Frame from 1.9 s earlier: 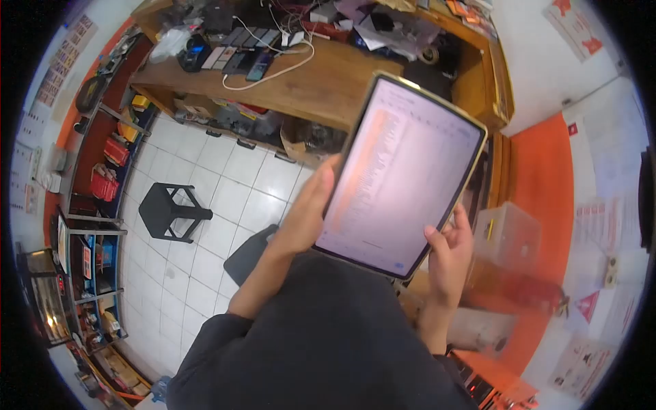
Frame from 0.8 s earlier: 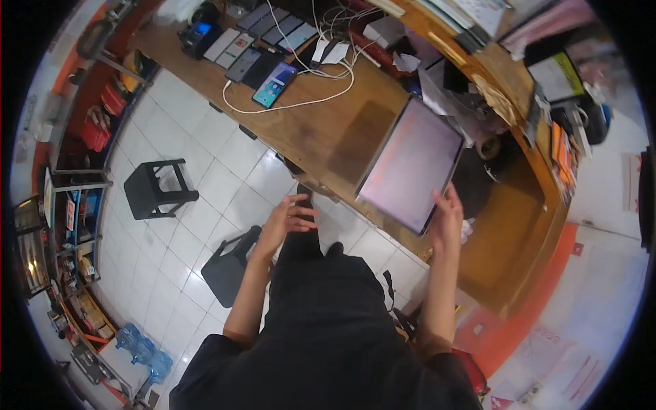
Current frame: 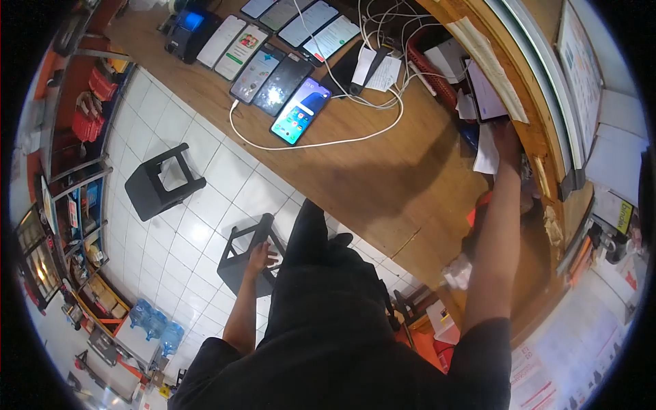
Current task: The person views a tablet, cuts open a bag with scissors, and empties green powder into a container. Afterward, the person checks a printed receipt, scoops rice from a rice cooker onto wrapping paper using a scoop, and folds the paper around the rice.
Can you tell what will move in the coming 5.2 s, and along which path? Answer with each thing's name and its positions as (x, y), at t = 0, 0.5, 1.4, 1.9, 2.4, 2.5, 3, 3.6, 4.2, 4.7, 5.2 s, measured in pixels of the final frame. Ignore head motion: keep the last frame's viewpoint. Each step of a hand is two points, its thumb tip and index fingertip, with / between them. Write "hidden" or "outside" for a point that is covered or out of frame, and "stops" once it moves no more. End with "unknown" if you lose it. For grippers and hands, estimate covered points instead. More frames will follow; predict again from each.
translucent bucket of green powder: hidden hidden hidden hidden hidden hidden hidden (148, 31) (165, 23) (110, 105) (72, 221)
clear plastic wrap cover: hidden hidden hidden hidden hidden hidden hidden hidden (170, 21) (119, 101) (79, 214)
left hand: (265, 240)/(269, 244) (276, 219)/(277, 220) (277, 272)/(276, 268) (265, 290)/(266, 288) (204, 273)/(208, 272) (198, 275)/(202, 271) (232, 288)/(234, 286) (141, 215)/(147, 213) (155, 230)/(163, 233) (134, 241)/(142, 244) (74, 236)/(78, 231)
right hand: (506, 115)/(509, 103) (452, 195)/(451, 190) (397, 303)/(403, 291) (373, 308)/(376, 295) (221, 279)/(217, 262) (198, 274)/(194, 259) (145, 226)/(145, 217) (154, 50)/(163, 49) (175, 24)/(177, 25) (125, 107)/(128, 103) (89, 221)/(93, 207)

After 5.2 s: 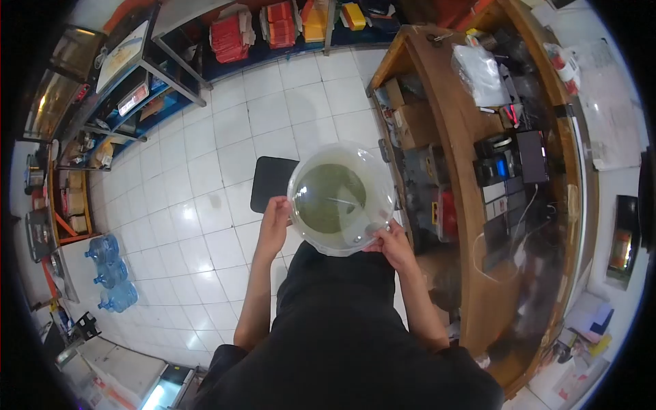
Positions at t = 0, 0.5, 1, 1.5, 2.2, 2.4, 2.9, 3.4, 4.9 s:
translucent bucket of green powder: (339, 199) (442, 249) (512, 333) (513, 346) (510, 345) (509, 345) (509, 346) (510, 346) (514, 342)
clear plastic wrap cover: (342, 198) (438, 243) (506, 328) (510, 340) stops
black measuring spoon: (330, 200) (433, 246) (504, 326) (508, 337) (504, 339) (504, 340) (504, 342) (505, 340) (508, 330)
left hand: (287, 203)/(291, 200) (394, 230)/(391, 229) (502, 307)/(500, 303) (504, 335)/(507, 328) (493, 342)/(494, 337) (492, 340)/(493, 337) (490, 343)/(491, 342) stops
right hand: (375, 230)/(375, 216) (447, 285)/(452, 270) (492, 352)/(496, 346) (496, 358)/(497, 354) (498, 358)/(497, 354) (497, 359)/(497, 356) (489, 360)/(490, 357) (487, 355)/(490, 352) (490, 353)/(492, 352)

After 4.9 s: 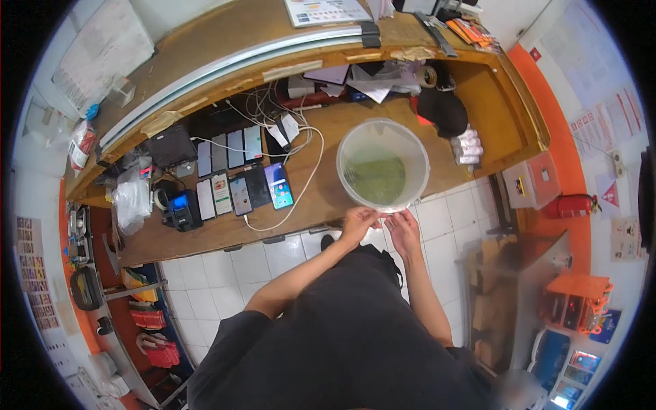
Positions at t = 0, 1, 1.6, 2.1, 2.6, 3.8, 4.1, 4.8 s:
clear plastic wrap cover: (383, 164) (382, 162) (376, 162) (379, 159) (378, 163) (376, 160) (376, 157) (365, 156)
left hand: (377, 212)/(379, 213) (373, 211)/(374, 211) (364, 211)/(367, 210) (365, 209)/(368, 209) (352, 202)/(353, 202) (338, 180)/(331, 164) (341, 178)/(332, 159) (343, 174)/(333, 157)
right hand: (397, 215)/(397, 209) (391, 211)/(388, 211) (381, 214)/(379, 212) (381, 212)/(380, 204) (404, 209)/(402, 206) (412, 127)/(413, 131) (406, 119)/(409, 121) (350, 115)/(342, 105)

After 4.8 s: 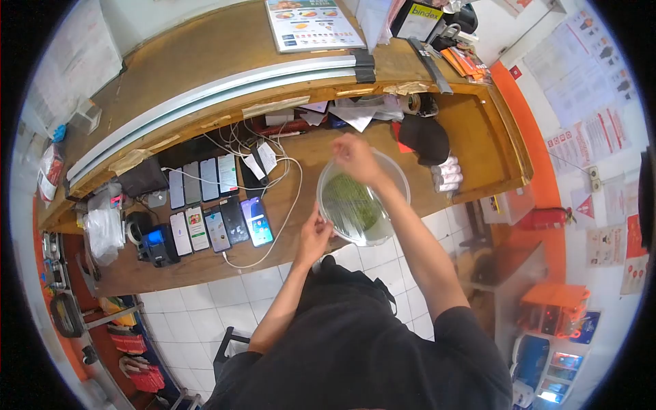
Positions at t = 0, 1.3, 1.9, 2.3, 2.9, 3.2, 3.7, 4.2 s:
clear plastic wrap cover: (354, 205) (295, 315) (317, 309) (308, 298) (320, 238) (336, 240) (345, 247) (319, 284)
black measuring spoon: hidden (339, 202) (338, 202) (338, 202) (369, 192) (356, 222) (344, 207) (338, 200)
left hand: (331, 222)/(318, 202) (302, 307)/(308, 306) (322, 302)/(325, 297) (320, 297)/(315, 280) (342, 242)/(333, 215) (371, 249)/(349, 216) (370, 251)/(352, 226) (342, 293)/(315, 265)
right hand: (339, 160)/(331, 149) (354, 196)/(351, 196) (356, 216)/(351, 215) (357, 214)/(354, 213) (387, 187)/(387, 183) (365, 220)/(362, 216) (371, 214)/(364, 208) (350, 196)/(348, 193)

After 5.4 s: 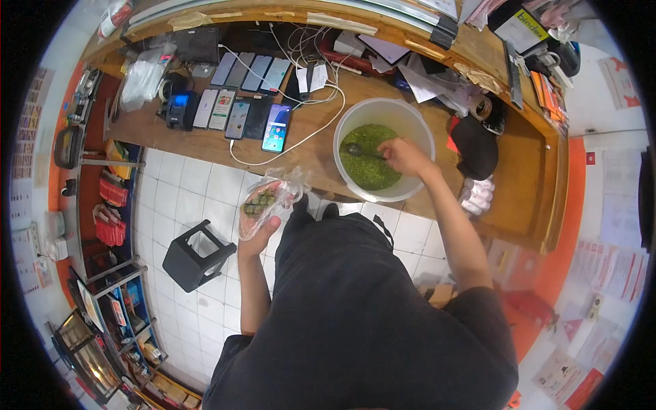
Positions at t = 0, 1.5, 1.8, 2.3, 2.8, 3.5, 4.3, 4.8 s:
translucent bucket of green powder: (382, 151) (383, 149) (376, 151) (215, 161) (126, 116) (122, 110) stops
clear plastic wrap cover: (269, 202) (220, 204) (165, 216) (105, 247) (70, 227) (60, 148) (54, 128) (56, 117)
black measuring spoon: (367, 154) (424, 156) hidden hidden hidden (127, 100) (123, 113) (123, 116)
left hand: (279, 222)/(278, 183) (241, 210)/(235, 183) (175, 219)/(173, 197) (109, 245)/(107, 232) (69, 221)/(72, 215) (56, 148)/(64, 144) (52, 126)/(59, 122) (53, 118)/(58, 111)
right hand: (393, 159)/(382, 145) (425, 174)/(433, 170) (410, 175)/(413, 172) (191, 166)/(197, 152) (121, 113)/(123, 112) (99, 105)/(104, 99) (103, 120)/(105, 112) (58, 116)/(60, 112)

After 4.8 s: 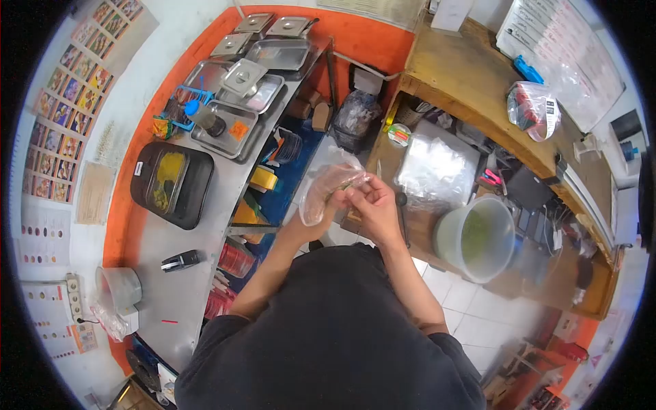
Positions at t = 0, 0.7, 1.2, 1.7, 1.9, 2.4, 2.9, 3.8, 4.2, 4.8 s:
clear plastic wrap cover: (330, 186) (397, 185) (385, 177) (340, 127) (336, 104) hidden hidden hidden hidden hidden
left hand: (345, 194)/(355, 176) (381, 204)/(384, 186) (379, 183)/(380, 176) (338, 129)/(342, 124) (339, 103)/(341, 98) (337, 142)/(335, 142) (294, 212)/(289, 216) (363, 153)/(364, 156) (367, 154)/(368, 158) (335, 121)/(325, 108)
right hand: (350, 190)/(349, 177) (405, 189)/(406, 182) (391, 180)/(391, 172) (349, 121)/(348, 111) (351, 118)/(355, 107) (345, 167)/(345, 169) (381, 225)/(389, 217) (413, 138)/(418, 141) unknown

